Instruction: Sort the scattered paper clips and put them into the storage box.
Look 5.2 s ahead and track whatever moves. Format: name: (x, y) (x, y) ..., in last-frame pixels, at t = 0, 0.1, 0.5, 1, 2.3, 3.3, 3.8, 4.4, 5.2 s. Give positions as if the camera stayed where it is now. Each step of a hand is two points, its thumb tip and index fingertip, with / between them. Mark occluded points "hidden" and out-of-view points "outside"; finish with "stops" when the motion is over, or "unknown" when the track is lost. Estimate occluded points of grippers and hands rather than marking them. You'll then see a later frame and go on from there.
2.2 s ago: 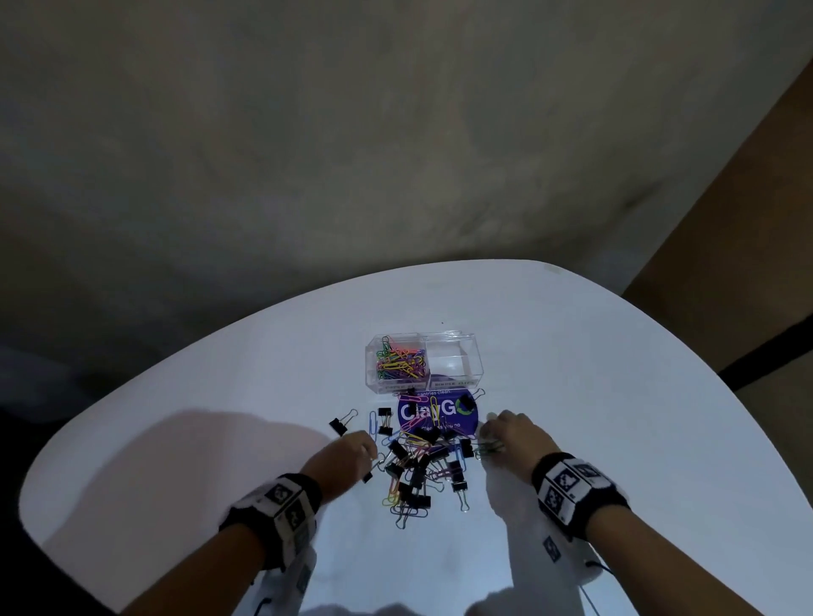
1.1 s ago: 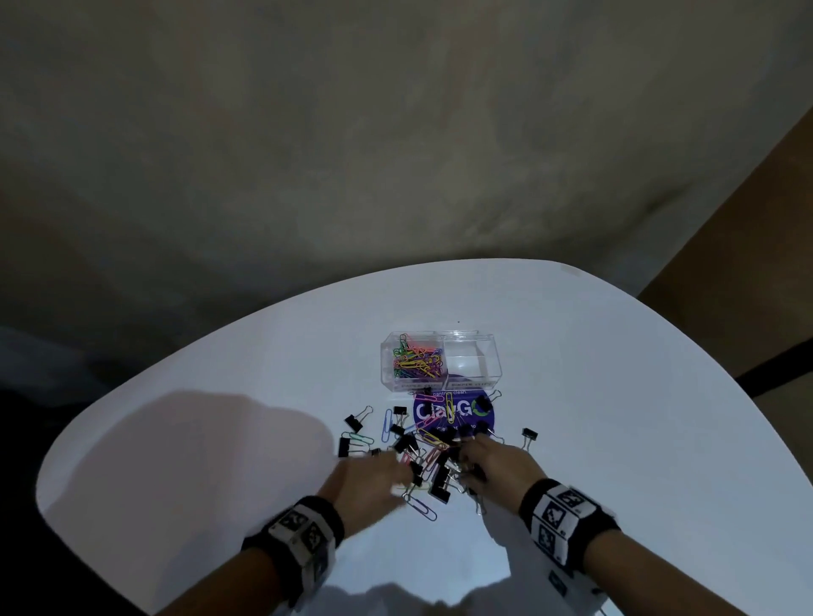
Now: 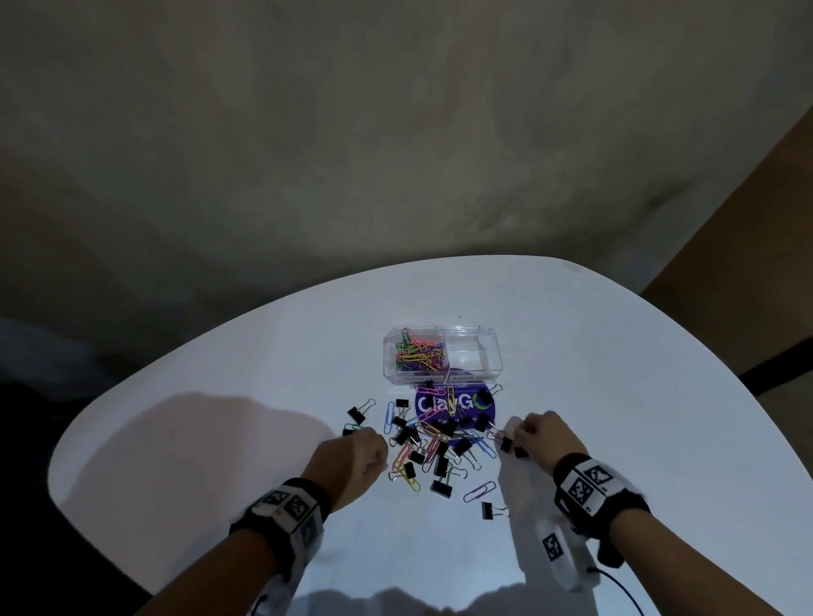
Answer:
bunch of colored paper clips: hidden hidden hidden hidden hidden (465, 429) (501, 438) (502, 437) (514, 563)
bunch of colored paper clips: hidden hidden hidden hidden hidden (366, 404) (343, 414) hidden hidden
left hand: (386, 460)/(386, 463) (379, 444)/(384, 442) (385, 430)/(393, 448) (410, 450)/(400, 444) (376, 428)/(376, 430) (363, 407)/(358, 420) (340, 403)/(342, 416) (364, 424)/(364, 419) (353, 401)/(364, 406)
right hand: (518, 431)/(519, 442) (502, 439)/(505, 428) (487, 458)/(490, 464) (482, 444)/(481, 443) (449, 441)/(452, 442) (476, 418)/(474, 430) (496, 447)/(508, 462) (496, 449)/(502, 462) (520, 576)/(524, 565)

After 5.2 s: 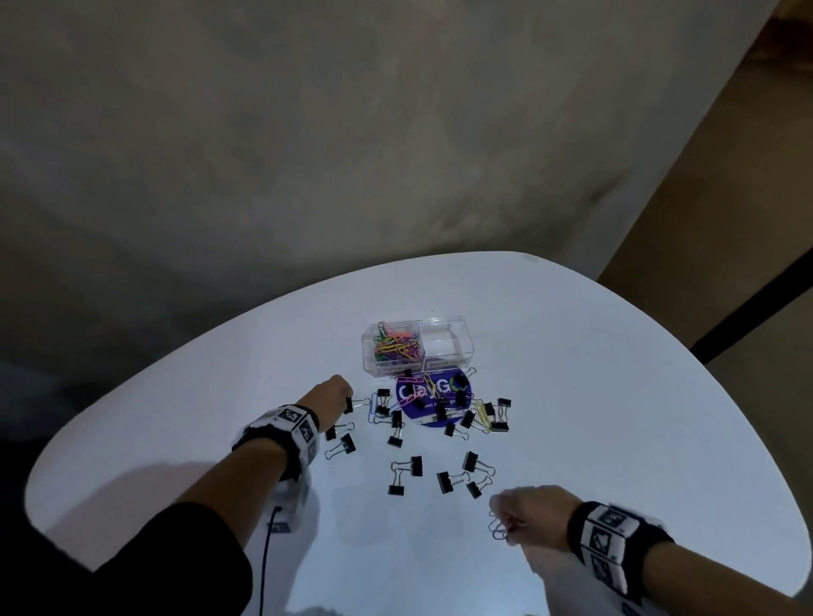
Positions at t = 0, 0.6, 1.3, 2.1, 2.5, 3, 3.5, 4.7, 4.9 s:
bunch of colored paper clips: (499, 525) (502, 455) (504, 386) (471, 396) (476, 401) hidden hidden hidden (418, 404)
left hand: (337, 393)/(347, 398) (351, 388)/(365, 387) (373, 398)/(361, 391) (383, 387)/(380, 389) (362, 393)/(363, 384) (397, 399)/(385, 400) (419, 401)/(421, 389) (382, 419)/(372, 420) (377, 413)/(365, 419)
right hand: (506, 535)/(508, 525) (485, 376)/(499, 391) (497, 381)/(503, 385) (471, 399)/(468, 386) (477, 407)/(474, 400) (470, 407)/(475, 411) (451, 388)/(430, 376) (429, 393)/(411, 369) (439, 402)/(426, 394)

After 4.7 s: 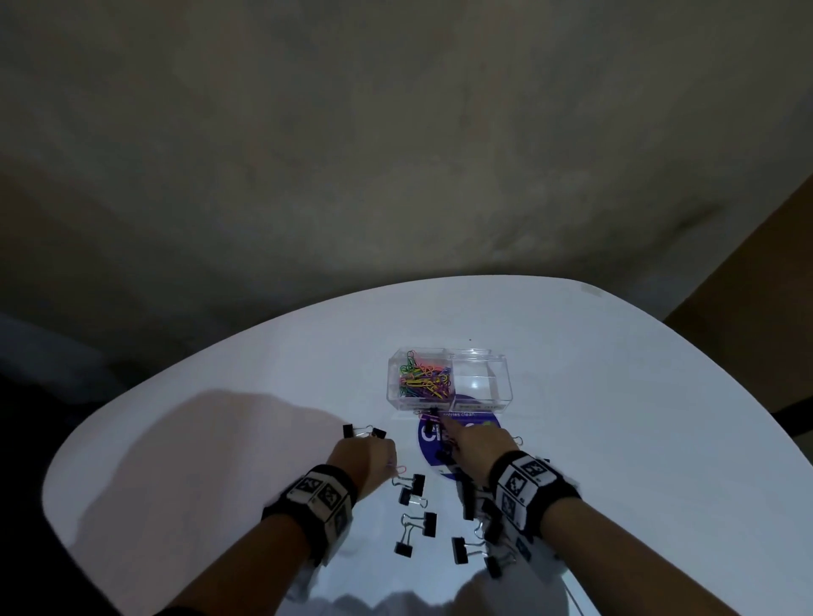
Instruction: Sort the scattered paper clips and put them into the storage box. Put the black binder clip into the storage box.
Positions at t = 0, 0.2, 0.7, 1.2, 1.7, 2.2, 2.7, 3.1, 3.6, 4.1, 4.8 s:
bunch of colored paper clips: hidden (440, 452) (431, 407) (421, 360) (407, 364) (411, 383) hidden hidden hidden hidden hidden
bunch of colored paper clips: (391, 466) (383, 459) hidden hidden hidden hidden (424, 350) hidden hidden hidden hidden
bunch of black binder clips: hidden hidden hidden hidden hidden hidden hidden hidden (441, 493) (438, 483) (442, 455)
left hand: (398, 463)/(388, 460) (393, 456)/(379, 461) (347, 423)/(347, 441) (316, 427)/(320, 437) (276, 526)/(254, 516) (325, 436)/(314, 443) (421, 355)/(423, 354) (411, 342)/(417, 341) (386, 465)/(368, 422) (402, 513)/(400, 429) (426, 474)/(426, 444)
right hand: (454, 443)/(438, 409) (464, 456)/(451, 440) (439, 452)/(441, 442) (427, 359)/(420, 362) (415, 363)/(405, 358) (428, 379)/(413, 371) (549, 459)/(535, 462) (553, 461)/(557, 440) (469, 482)/(491, 438) (471, 526)/(493, 452) (439, 474)/(450, 441)

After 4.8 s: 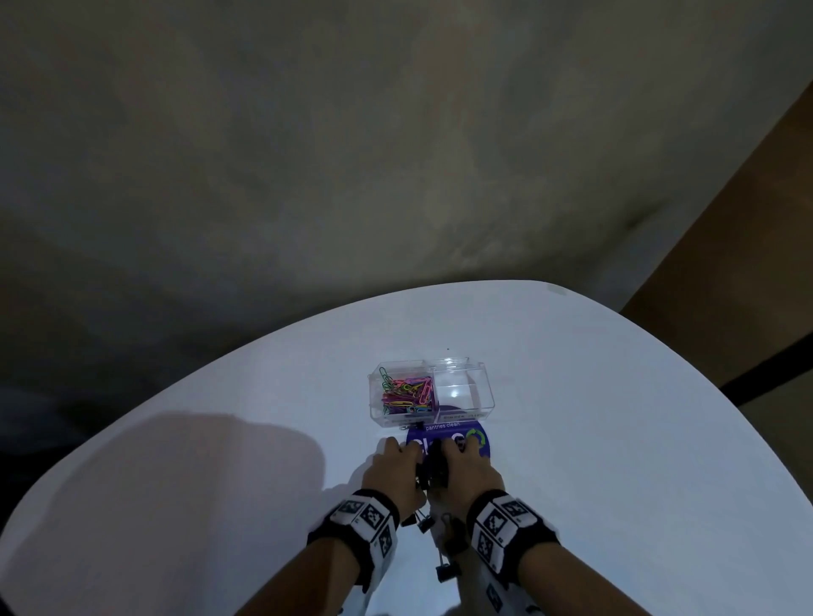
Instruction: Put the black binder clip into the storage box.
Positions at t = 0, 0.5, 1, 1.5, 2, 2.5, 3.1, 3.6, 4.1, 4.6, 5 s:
bunch of black binder clips: (432, 467) (459, 459) (453, 384) (460, 394) stops
bunch of black binder clips: hidden hidden hidden (445, 505) (446, 490) (439, 474) (438, 465) (441, 458) (475, 378) (466, 389) (466, 389)
left hand: (419, 490)/(416, 458) (397, 476)/(411, 474) (429, 383)/(434, 379) (451, 384)/(454, 371) (426, 543)/(425, 445) (421, 508)/(423, 437) (434, 502)/(438, 436) (410, 456)/(419, 454) (455, 374)/(460, 369) (426, 469)/(427, 448) (440, 507)/(444, 429)
right hand: (432, 487)/(439, 452) (477, 469)/(468, 458) (471, 381)/(459, 364) (487, 499)/(504, 479) (439, 530)/(467, 433) (443, 503)/(450, 443) (432, 484)/(440, 438) (452, 464)/(455, 460) (503, 381)/(503, 377) (516, 395)/(495, 371) (459, 514)/(461, 437)

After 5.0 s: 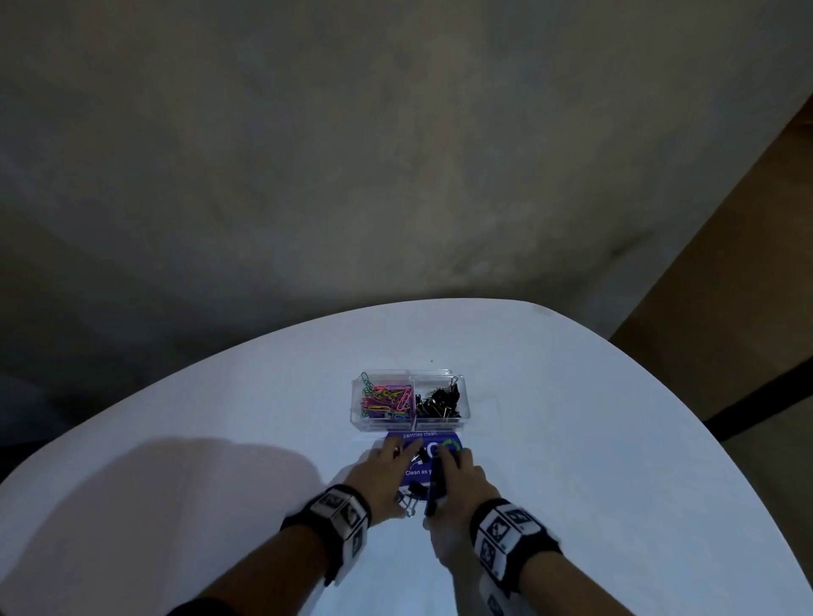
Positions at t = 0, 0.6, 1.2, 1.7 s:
small bunch of black binder clips: (420, 490) (427, 463) (389, 424) (435, 390)
left hand: (409, 514)/(419, 437) (401, 470)/(412, 465) (389, 437)/(400, 430) (411, 382)/(425, 376)
right hand: (427, 522)/(436, 447) (436, 474)/(440, 454) (478, 418)/(482, 417) (463, 385)/(453, 390)

